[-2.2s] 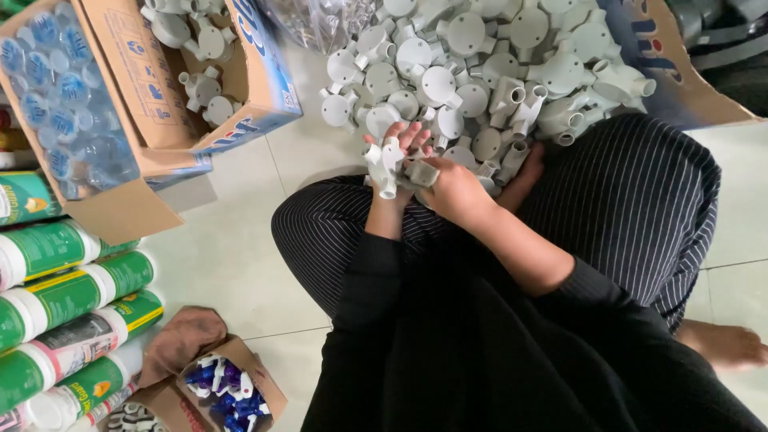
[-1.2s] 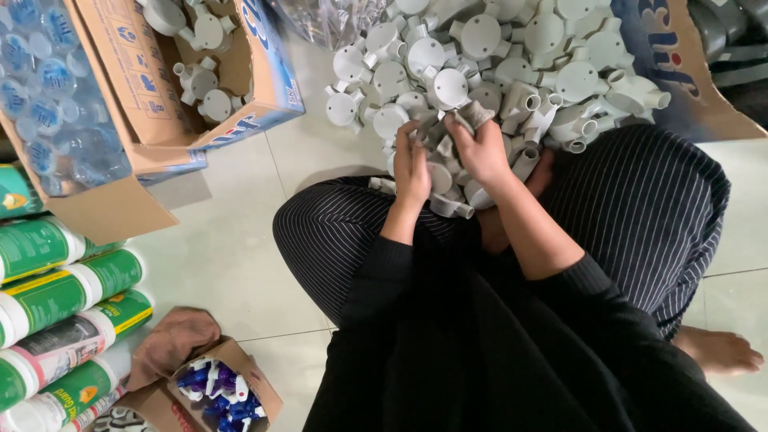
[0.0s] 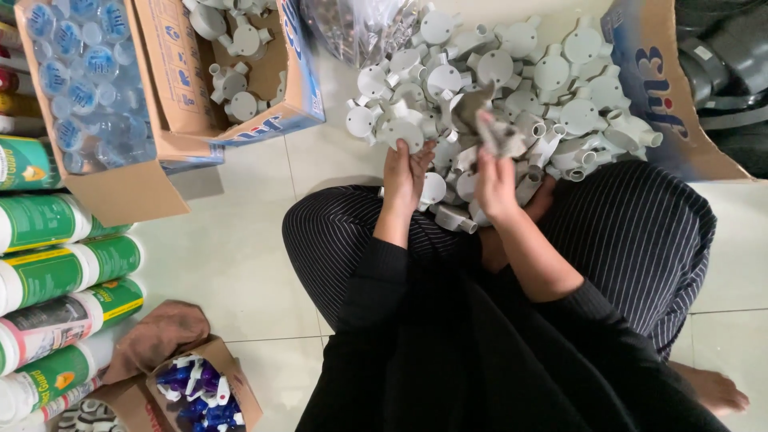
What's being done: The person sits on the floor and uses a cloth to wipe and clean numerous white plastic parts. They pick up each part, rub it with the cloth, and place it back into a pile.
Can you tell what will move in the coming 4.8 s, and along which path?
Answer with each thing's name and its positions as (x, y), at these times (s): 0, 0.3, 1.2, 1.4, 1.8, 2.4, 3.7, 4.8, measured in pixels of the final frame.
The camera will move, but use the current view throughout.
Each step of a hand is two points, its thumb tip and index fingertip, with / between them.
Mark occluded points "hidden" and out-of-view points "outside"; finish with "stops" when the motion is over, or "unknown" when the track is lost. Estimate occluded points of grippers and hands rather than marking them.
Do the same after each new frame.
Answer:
gray wiping cloth: (490, 124) (458, 137) (500, 140) (591, 89) (639, 87) (417, 159) (447, 175) (494, 138)
white plastic junction box: (402, 132) (429, 145) (190, 51) (201, 14) hidden hidden hidden hidden
white plastic junction box: (529, 128) (529, 128) (529, 128) (529, 128) (552, 107) (449, 153) (429, 178) (448, 166)
left hand: (400, 135)/(414, 134) (429, 146)/(415, 170) (272, 97)/(221, 92) (411, 105)/(378, 75) (543, 124)/(551, 103) (430, 143)/(442, 126) (418, 150)/(438, 158) (460, 175)/(439, 161)
right hand: (482, 129)/(507, 102) (450, 165)/(449, 123) (504, 109)/(501, 117) (607, 73)/(595, 69) (652, 72)/(649, 67) (433, 195)/(414, 164) (434, 178)/(427, 151) (477, 136)/(482, 149)

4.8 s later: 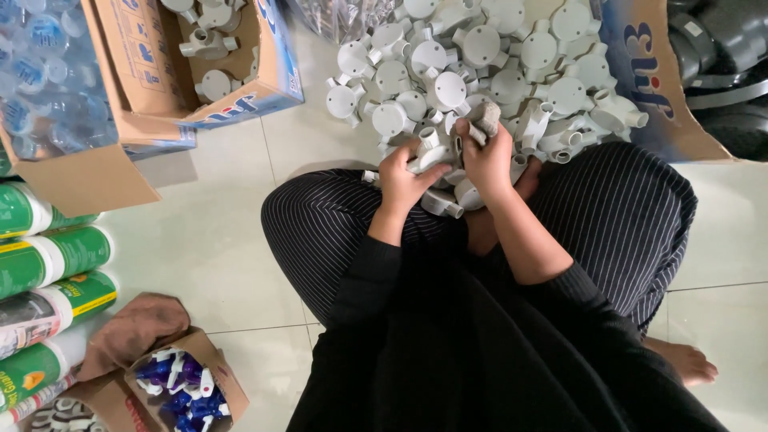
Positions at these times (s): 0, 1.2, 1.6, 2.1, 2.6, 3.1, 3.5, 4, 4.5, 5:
gray wiping cloth: (480, 122) (453, 133) (490, 129) (401, 166) (408, 164) (423, 156) (415, 167) (440, 121) (423, 136) (421, 142)
white plastic junction box: (433, 152) (437, 147) (449, 172) (383, 181) (331, 142) hidden hidden hidden hidden hidden
white plastic junction box: (342, 101) (342, 101) (342, 101) (342, 101) (342, 101) (342, 101) (340, 98) (402, 133) (412, 162) (419, 169)
left hand: (446, 161)/(423, 146) (441, 149)/(429, 111) (434, 158)/(439, 144) (368, 144)/(393, 134) (319, 122)/(330, 117) (348, 114)/(316, 89) (359, 127)/(340, 89) (393, 148)/(391, 101) (404, 137)/(433, 140) (422, 154)/(440, 164)
right hand: (463, 120)/(467, 134) (461, 154)/(468, 153) (479, 109)/(471, 121) (392, 184)/(382, 155) (408, 172)/(395, 159) (406, 161)/(405, 144) (406, 175)/(402, 153) (426, 147)/(439, 107) (417, 153)/(409, 120) (407, 167)/(405, 129)

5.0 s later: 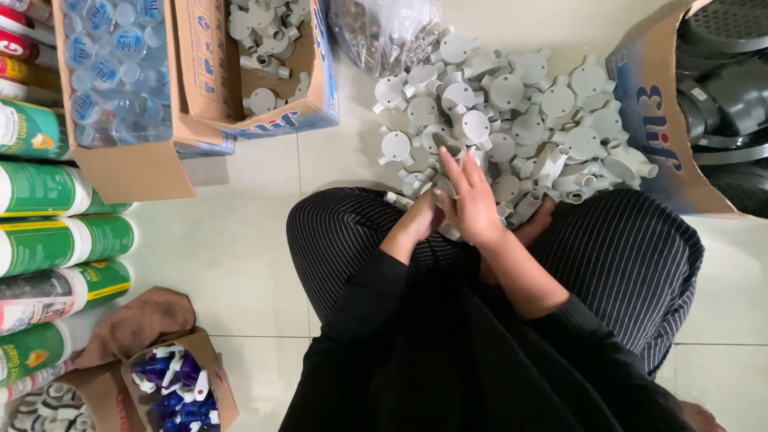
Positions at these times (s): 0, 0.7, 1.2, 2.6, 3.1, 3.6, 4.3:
gray wiping cloth: (451, 166) (478, 173) (474, 164) (459, 171) (505, 162) (437, 177) (477, 171)
white plastic junction box: (442, 194) (458, 212) (449, 172) (444, 204) (455, 194) (427, 179) (463, 212)
left hand: (447, 180)/(462, 191) (430, 162)/(466, 180) (458, 173)/(445, 161) (429, 171)/(451, 158) (472, 207)/(453, 159) (450, 159)/(438, 131) (456, 200)/(452, 149)
right hand: (435, 188)/(439, 152) (457, 181)/(465, 169) (478, 172)/(473, 155) (447, 188)/(443, 156) (517, 131)/(485, 147) (420, 199)/(424, 164) (469, 152)/(474, 163)

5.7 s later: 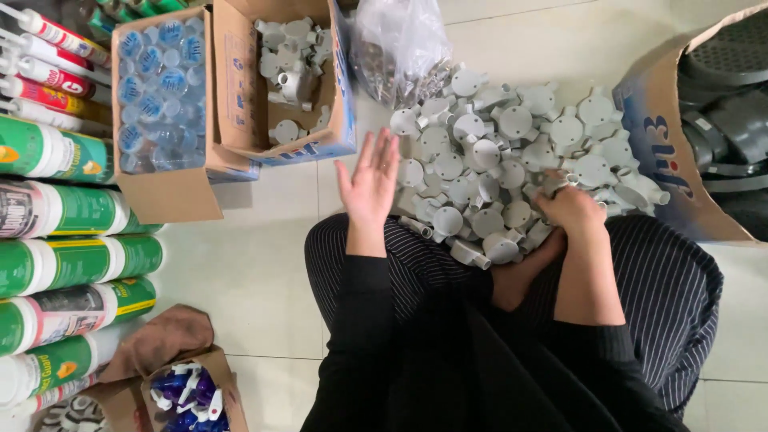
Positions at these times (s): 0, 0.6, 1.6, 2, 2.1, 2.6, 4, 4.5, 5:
gray wiping cloth: (553, 184) (481, 194) (443, 198) (454, 180) (451, 192) (478, 187) (523, 199) (491, 202) (519, 188)
white plastic junction box: (564, 182) (451, 189) (434, 193) (438, 200) (437, 204) (449, 208) (465, 227) (463, 219) (469, 210)
left hand: (335, 158)/(370, 130) (435, 161)/(468, 160) (411, 183)/(436, 173) (413, 183)/(451, 173) (414, 180)/(454, 170) (441, 170)/(462, 184) (459, 198)/(473, 218) (468, 191)/(474, 202) (468, 201)/(467, 193)
right hand: (532, 199)/(556, 185) (457, 206)/(474, 156) (456, 241)/(446, 205) (459, 238)/(453, 193) (460, 238)/(455, 198) (458, 216)/(474, 172) (490, 205)/(488, 179) (471, 198)/(481, 192) (511, 169)/(493, 196)

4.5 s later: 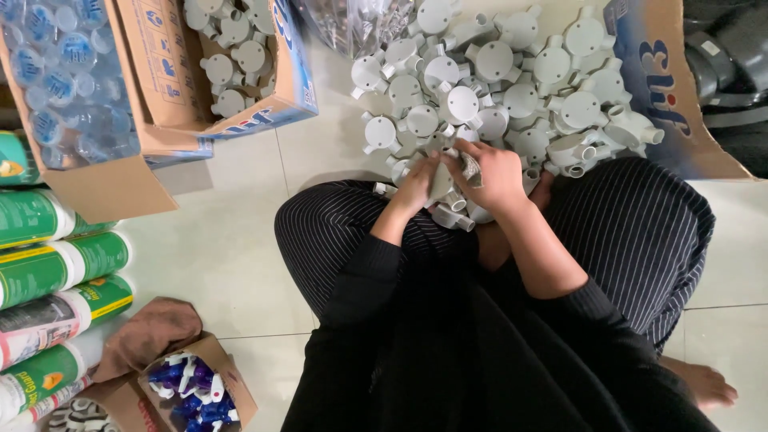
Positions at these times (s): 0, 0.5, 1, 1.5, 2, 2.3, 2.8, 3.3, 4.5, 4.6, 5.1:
gray wiping cloth: (468, 166) (498, 147) (466, 163) (481, 154) (484, 132) (474, 156) (483, 154) (491, 149) (451, 152) (456, 148) (501, 129)
white plastic junction box: (440, 182) (446, 173) (432, 156) (436, 149) (439, 168) (442, 181) (445, 190) (430, 181) (437, 169) (439, 166) (441, 146)
left hand: (442, 154)/(451, 162) (442, 166)/(441, 155) (415, 153)/(422, 140) (394, 166)/(412, 111) (447, 165)/(449, 168) (458, 179)/(451, 169) (452, 181)/(457, 176) (419, 165)/(441, 197) (443, 168)/(437, 174) (449, 168)/(440, 165) (443, 160)/(425, 150)
right hand: (446, 162)/(456, 154) (487, 125)/(470, 158) (462, 148)/(452, 150) (470, 143)/(469, 140) (469, 155)/(465, 128) (451, 157)/(462, 150) (456, 155)/(465, 161) (465, 156)/(458, 126) (431, 163)/(429, 128) (435, 156)/(433, 122) (493, 118)/(482, 111)

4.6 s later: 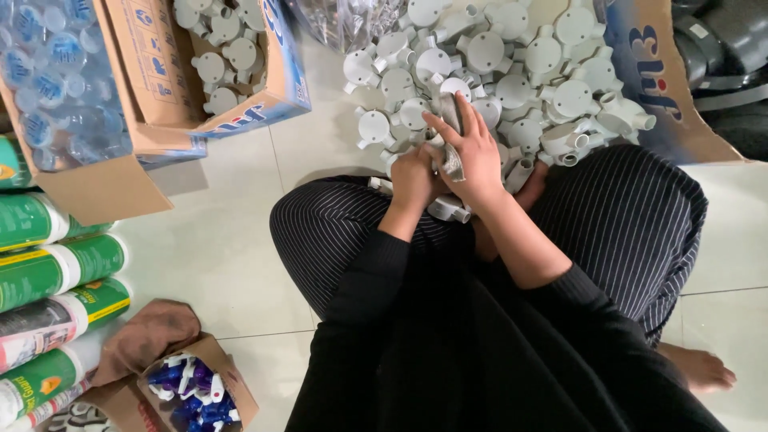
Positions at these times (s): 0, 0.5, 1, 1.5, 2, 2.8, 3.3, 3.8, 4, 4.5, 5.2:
gray wiping cloth: (450, 138) (495, 118) (450, 139) (453, 139) (445, 150) (425, 174) (474, 126) (485, 121) (497, 124) (476, 140) (457, 158)
white plastic junction box: (434, 158) (435, 137) hidden hidden hidden hidden hidden hidden hidden hidden hidden
white plastic junction box: (374, 127) (374, 127) (374, 127) (382, 131) (417, 155) (420, 182) (438, 161) (434, 153) (438, 146) (440, 168) (424, 156)
left hand: (445, 160)/(435, 158) (438, 151)/(420, 142) (373, 136)/(329, 107) (397, 149)/(378, 116) (410, 159)/(428, 138) (413, 146)/(438, 147) (460, 165)/(442, 188) (434, 158)/(441, 131) (449, 162)/(438, 135) (432, 158)/(437, 177) (423, 150)/(431, 158)
right hand: (430, 147)/(427, 113) (486, 107)/(476, 101) (434, 131)/(435, 128) (435, 132)/(443, 114) (428, 166)/(436, 121) (414, 192)/(410, 134) (445, 124)/(461, 120) (469, 111)/(464, 124) (500, 105)/(463, 102) (447, 142)/(465, 143) (445, 144)/(444, 103)

